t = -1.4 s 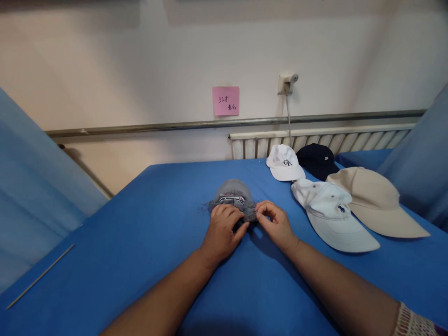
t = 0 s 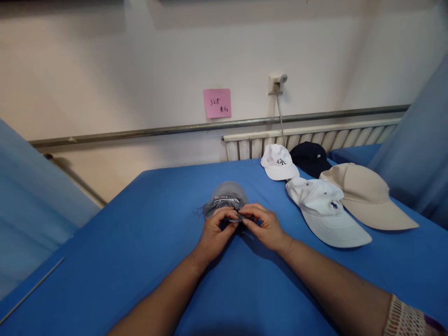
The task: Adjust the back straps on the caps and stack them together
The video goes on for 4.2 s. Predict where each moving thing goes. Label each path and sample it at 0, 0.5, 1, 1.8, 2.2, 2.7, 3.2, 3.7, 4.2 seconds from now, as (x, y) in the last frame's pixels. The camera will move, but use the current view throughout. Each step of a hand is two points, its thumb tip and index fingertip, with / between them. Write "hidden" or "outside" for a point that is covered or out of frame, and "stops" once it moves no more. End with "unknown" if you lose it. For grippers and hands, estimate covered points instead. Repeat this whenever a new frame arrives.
left hand: (238, 222)/(238, 221) (236, 221)/(240, 220) (237, 220)/(240, 220) (236, 220)/(237, 220) (231, 215)/(232, 219) (224, 209)/(225, 213) (231, 213)/(231, 218) (234, 216)/(232, 219) (237, 219)/(234, 218)
right hand: (245, 221)/(238, 214) (242, 225)/(238, 216) (241, 225)/(243, 219) (242, 227)/(242, 220) (241, 232)/(239, 222) (255, 219)/(248, 214) (240, 231)/(237, 220) (240, 230)/(239, 222) (241, 228)/(243, 221)

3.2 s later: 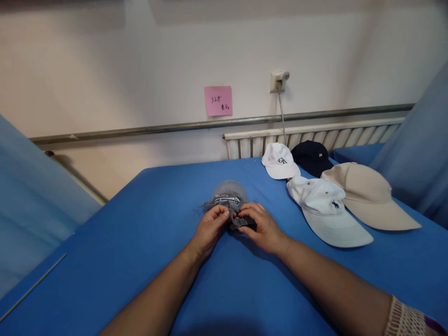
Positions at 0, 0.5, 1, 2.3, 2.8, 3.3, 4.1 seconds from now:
left hand: (231, 211)/(231, 216) (234, 214)/(231, 218) (237, 217)/(234, 216) (237, 222)/(234, 225) (238, 224)/(236, 227) (236, 225)/(235, 228) (240, 222)/(238, 225)

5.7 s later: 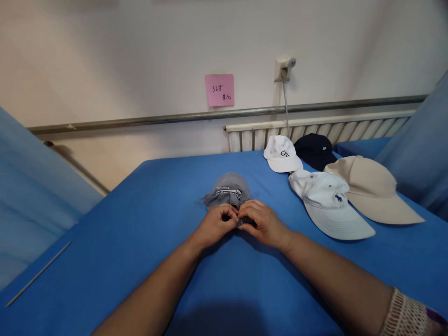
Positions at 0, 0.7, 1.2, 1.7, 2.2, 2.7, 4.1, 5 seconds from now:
left hand: (240, 219)/(237, 225) (240, 214)/(238, 214) (243, 219)/(242, 208) (242, 219)/(242, 211) (242, 218)/(243, 210) (243, 221)/(243, 212) (241, 218)/(241, 213) (240, 219)/(240, 220)
right hand: (239, 226)/(238, 222) (244, 217)/(247, 218) (247, 215)/(247, 219) (248, 213)/(249, 217) (249, 212)/(251, 215) (247, 218)/(243, 207) (246, 215)/(250, 214) (248, 216)/(248, 214)

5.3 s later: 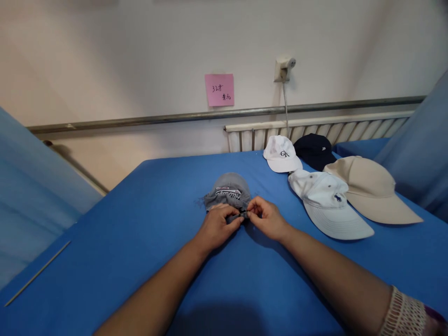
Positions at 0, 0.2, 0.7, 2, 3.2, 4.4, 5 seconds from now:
gray baseball cap with Always lettering: (229, 194) (229, 195) (229, 195) (228, 195) (230, 204) (232, 208) (232, 233)
left hand: (241, 219)/(240, 220) (241, 219)/(239, 223) (235, 211)/(235, 216) (237, 213)/(236, 220) (218, 201)/(215, 212) (224, 215)/(223, 213) (221, 212)/(221, 211)
right hand: (249, 215)/(248, 211) (252, 216)/(248, 213) (253, 210)/(252, 207) (244, 222)/(242, 215) (244, 232)/(248, 230) (246, 217)/(243, 217) (249, 214)/(241, 208)

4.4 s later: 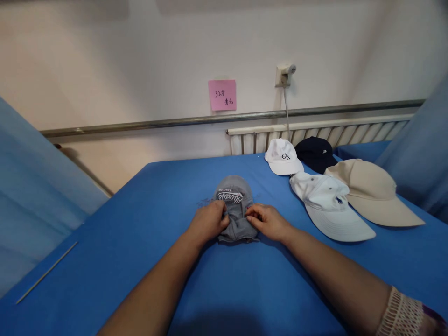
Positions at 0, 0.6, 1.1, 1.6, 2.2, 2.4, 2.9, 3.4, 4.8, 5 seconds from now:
gray baseball cap with Always lettering: (234, 209) (235, 234) (234, 232) (227, 229) (239, 250) (239, 251) (242, 247) (241, 241) stops
left hand: (227, 216)/(226, 214) (225, 213)/(224, 212) (218, 210)/(222, 206) (212, 208)/(220, 202) (218, 209)/(225, 206) (218, 210)/(226, 207) (211, 203)/(215, 197) (216, 209)/(214, 211) (222, 205)/(220, 209) (222, 205)/(221, 209)
right hand: (249, 219)/(245, 218) (251, 215)/(244, 209) (256, 205)/(250, 203) (249, 220)/(245, 213) (247, 214)/(248, 210) (246, 219)/(252, 220) (256, 216)/(260, 220) (257, 212)/(261, 217) (244, 205)/(242, 194) (234, 205)/(232, 197)

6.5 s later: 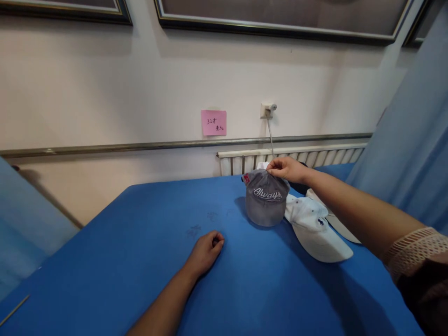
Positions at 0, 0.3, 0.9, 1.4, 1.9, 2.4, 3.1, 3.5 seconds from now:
gray baseball cap with Always lettering: (266, 197) (264, 209) stops
left hand: (223, 243)/(224, 245) (223, 243)/(224, 245) (225, 244)/(225, 246) (224, 241)/(224, 244) (222, 241)/(222, 243) (222, 242)/(223, 244) (233, 257)/(234, 254) (230, 250)/(217, 218)
right hand: (268, 174)/(269, 174) (266, 179)/(264, 180) (265, 185)/(262, 184) (264, 203)/(262, 199) (268, 239)/(264, 239) (275, 239)/(274, 244) (280, 247)/(272, 243) (297, 236)/(304, 207)

